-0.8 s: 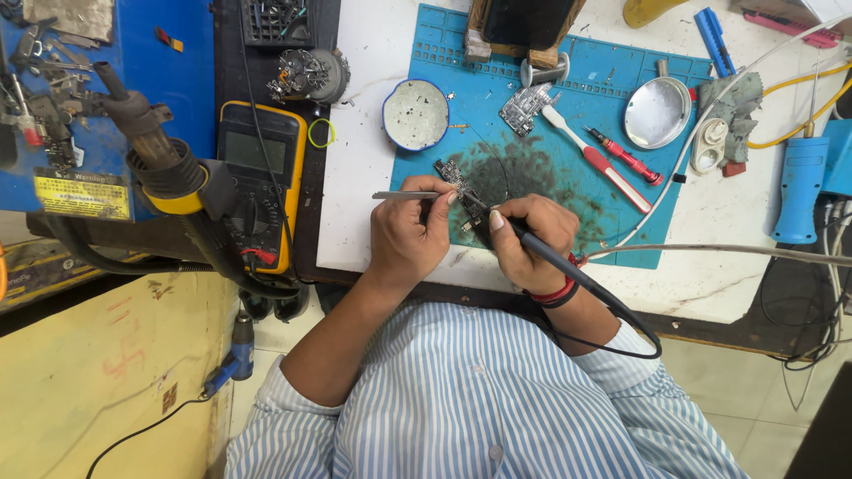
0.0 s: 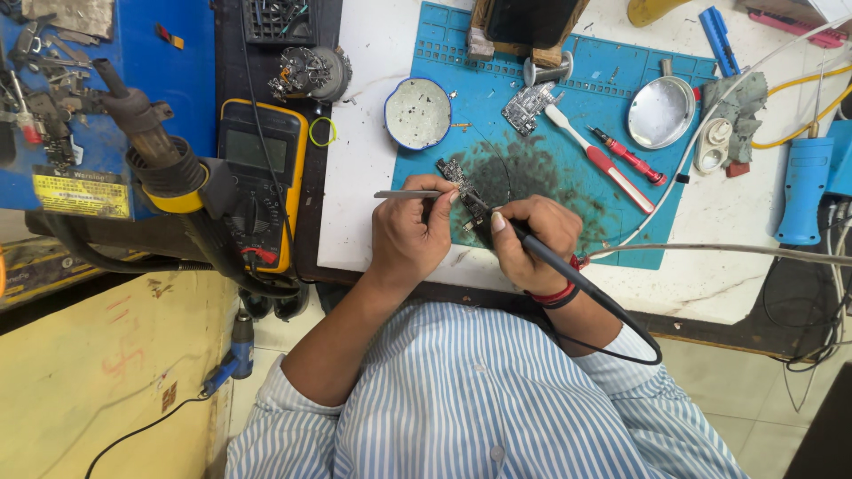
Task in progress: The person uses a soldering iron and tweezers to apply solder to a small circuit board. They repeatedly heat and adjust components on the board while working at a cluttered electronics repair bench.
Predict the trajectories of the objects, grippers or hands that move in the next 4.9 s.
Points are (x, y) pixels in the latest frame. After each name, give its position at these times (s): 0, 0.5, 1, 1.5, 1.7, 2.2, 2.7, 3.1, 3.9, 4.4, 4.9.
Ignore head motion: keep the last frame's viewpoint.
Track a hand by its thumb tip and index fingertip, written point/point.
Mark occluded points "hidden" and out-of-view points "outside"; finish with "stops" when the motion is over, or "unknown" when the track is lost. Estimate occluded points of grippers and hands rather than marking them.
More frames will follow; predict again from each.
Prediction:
black soldering iron: (535, 245) (535, 246) (524, 259) (522, 260) (523, 260) (520, 259) (524, 258) (521, 259) (526, 259) (521, 260) (531, 256)

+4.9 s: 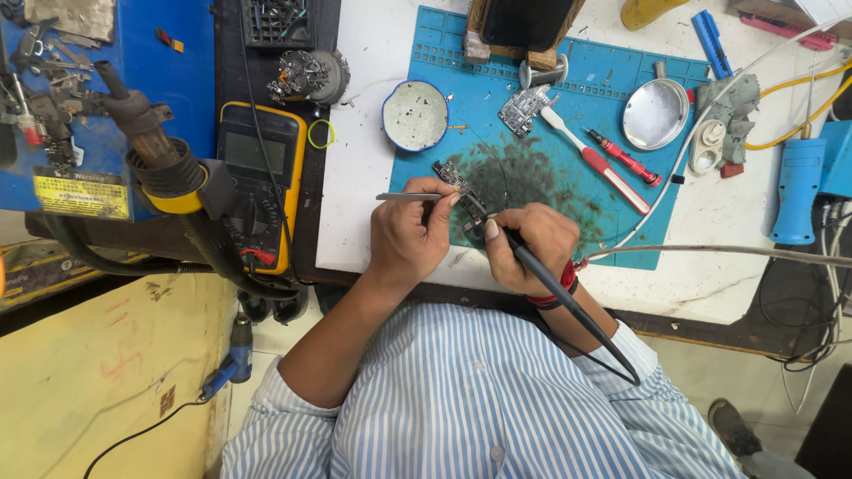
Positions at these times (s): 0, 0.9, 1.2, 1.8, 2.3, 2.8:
black soldering iron: (527, 258) (526, 257) (525, 257) (526, 256) (549, 228) (528, 225)
metal tweezers: (417, 197) (415, 198) (414, 197) (415, 195) (408, 182) (390, 168)
left hand: (453, 194)/(446, 191) (452, 194)/(444, 191) (451, 193)/(443, 191) (451, 192)/(443, 189) (448, 179)/(442, 174) (432, 166)/(429, 160)
right hand: (493, 219)/(499, 223) (490, 223)/(496, 224) (490, 224)/(497, 225) (490, 222)/(496, 224) (513, 192)/(515, 196) (504, 184)/(510, 187)

